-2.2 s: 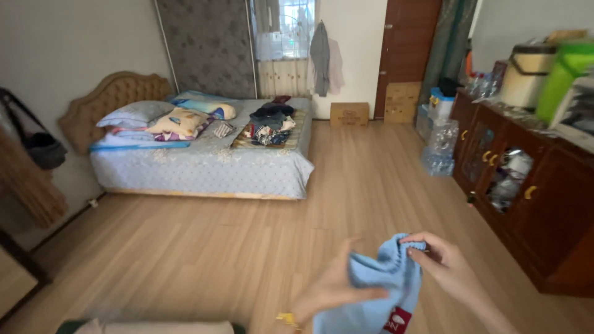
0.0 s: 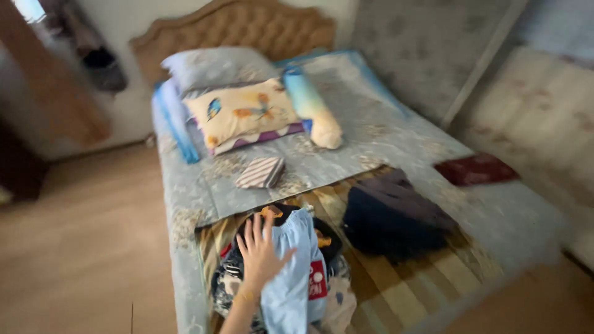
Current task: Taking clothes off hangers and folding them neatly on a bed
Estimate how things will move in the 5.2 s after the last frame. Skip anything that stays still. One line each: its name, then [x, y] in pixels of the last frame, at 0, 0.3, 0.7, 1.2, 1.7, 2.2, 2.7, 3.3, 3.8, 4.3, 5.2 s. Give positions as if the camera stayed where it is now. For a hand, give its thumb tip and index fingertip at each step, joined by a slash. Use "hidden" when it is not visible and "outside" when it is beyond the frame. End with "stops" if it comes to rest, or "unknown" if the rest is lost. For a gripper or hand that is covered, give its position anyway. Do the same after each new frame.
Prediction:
light blue baby pants with red patch: [295, 274] [289, 260] [270, 264] [259, 279] [260, 262] [260, 262] [260, 262] [260, 262] [260, 262] [266, 273] [370, 196]
bundle of navy and gray clothes: [397, 215] [397, 215] [397, 215] [397, 215] [397, 215] [408, 214] [431, 223] [552, 187] [492, 202] stops
left hand: [297, 249]/[269, 213] [321, 277]/[300, 253] [302, 268]/[274, 248] [292, 284]/[269, 268] [324, 280]/[304, 268] [395, 235]/[368, 247] [425, 237]/[406, 236] [551, 178]/[521, 175] [453, 214]/[448, 209] [257, 270]/[258, 259] [346, 197]/[336, 193]

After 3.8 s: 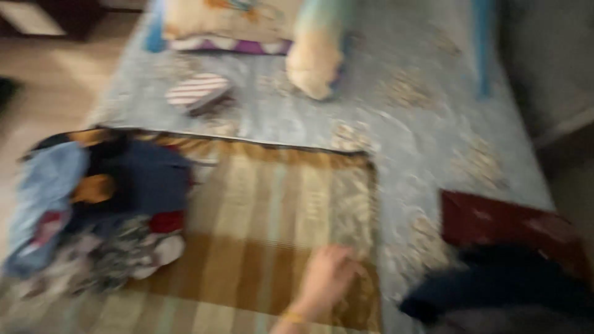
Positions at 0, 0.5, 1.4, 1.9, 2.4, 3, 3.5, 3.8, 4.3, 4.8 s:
light blue baby pants with red patch: [46, 204] [57, 202] outside [20, 200] [47, 288] [140, 294] [234, 171] [272, 233] [274, 255] [271, 247]
left hand: [353, 267]/[356, 257] [59, 194]/[63, 185] outside outside/[11, 83] [50, 197]/[42, 156] [137, 250]/[139, 211] [217, 196]/[231, 188] [243, 289]/[247, 282] [262, 306]/[245, 309] [216, 249]/[204, 234]

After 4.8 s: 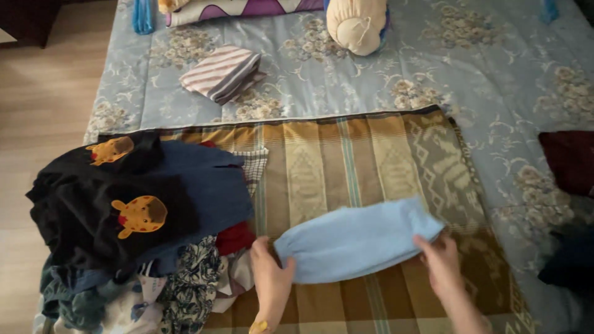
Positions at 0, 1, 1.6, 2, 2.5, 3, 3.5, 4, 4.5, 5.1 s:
light blue baby pants with red patch: [357, 241] [353, 243] [328, 246] [329, 248] [373, 272] [352, 258] [347, 256] [433, 157] [423, 150] [399, 159]
left hand: [291, 256]/[271, 242] [384, 267]/[383, 252] [347, 254]/[339, 243] [383, 294]/[372, 255] [384, 316]/[383, 287] [332, 250]/[346, 265] [342, 268]/[324, 268] [401, 163]/[383, 171] [403, 169]/[401, 148] [162, 236]/[146, 231]
right hand: [417, 235]/[431, 227] [420, 234]/[428, 231] [368, 268]/[367, 243] [372, 232]/[377, 214] [408, 286]/[408, 279] [343, 263]/[332, 243] [351, 245]/[363, 221] [436, 166]/[449, 162] [399, 167]/[403, 146] [353, 191]/[359, 171]

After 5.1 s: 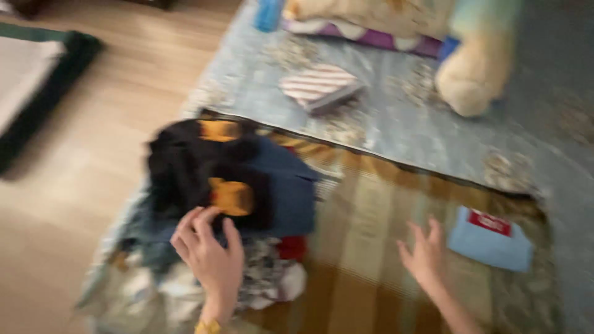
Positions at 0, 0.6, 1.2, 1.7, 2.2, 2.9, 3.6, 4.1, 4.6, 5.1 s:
black baby pants with giraffe patches: [206, 176] [221, 183] [291, 232] [427, 314] outside outside outside [405, 253] [380, 297] [380, 298]
left hand: [228, 220]/[217, 211] [196, 192]/[188, 182] [163, 156]/[178, 159] [315, 232]/[294, 213] [332, 332]/outside [390, 311]/[405, 304] outside/[387, 294] [343, 219]/[369, 215] [343, 288]/[342, 287] outside
right hand: [400, 242]/[412, 225] [221, 180]/[190, 155] [401, 205]/[381, 191] [565, 325]/outside outside outside outside/[588, 332] outside/[400, 306] [396, 309]/[399, 305] [419, 280]/[421, 283]

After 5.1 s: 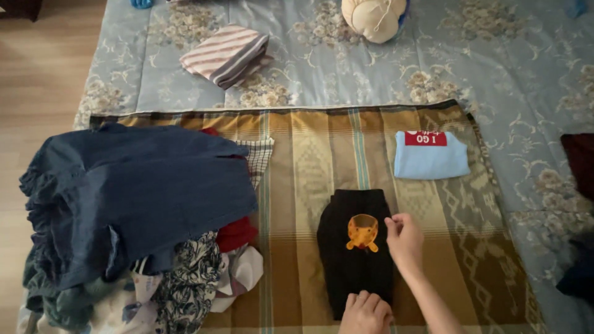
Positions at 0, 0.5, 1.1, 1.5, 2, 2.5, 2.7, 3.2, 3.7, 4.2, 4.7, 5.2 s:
black baby pants with giraffe patches: [356, 252] [354, 260] [353, 230] [355, 225] [353, 218] [393, 190] [434, 148] [426, 148] stops
dark blue denim pants: [139, 199] [139, 199] [139, 199] [139, 199] [139, 199] [139, 199] [139, 199] [139, 199] [139, 199] [159, 192] [154, 191] [175, 150]
left hand: [388, 314]/[384, 315] [330, 257]/[330, 228] [331, 251]/[333, 248] [324, 230]/[320, 236] [345, 220]/[339, 194] [369, 186]/[364, 184] [407, 147]/[396, 139] [423, 159]/[420, 136] [254, 208]/[252, 186] [109, 246]/[90, 258] [92, 236]/[80, 223] [14, 83]/[33, 33]
right hand: [387, 220]/[390, 222] [352, 251]/[350, 226] [394, 258]/[379, 251] [386, 223]/[384, 237] [353, 225]/[356, 201] [415, 192]/[415, 189] [451, 149]/[450, 144] [422, 157]/[425, 136] [421, 158]/[431, 139] [241, 217]/[240, 206] [168, 233]/[160, 224] [203, 119]/[174, 36]

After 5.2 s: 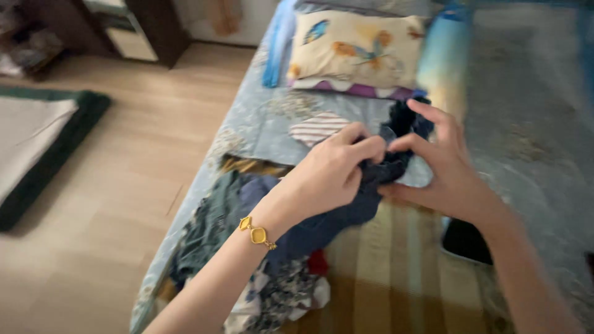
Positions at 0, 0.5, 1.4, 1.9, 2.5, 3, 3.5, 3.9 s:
dark blue denim pants: [348, 199] [491, 296] [406, 308] [398, 319] [402, 302] [397, 305] stops
left hand: [348, 171]/[377, 165] [473, 197]/[485, 201] outside/[348, 316] outside [352, 271]/[344, 279] [344, 276]/[324, 269] [372, 291]/[373, 271] [387, 293]/[386, 273]
right hand: [384, 192]/[385, 158] [562, 282]/[558, 258] outside outside [482, 296]/[484, 295] [473, 298]/[481, 297] [465, 292]/[482, 291] [424, 299]/[438, 281]

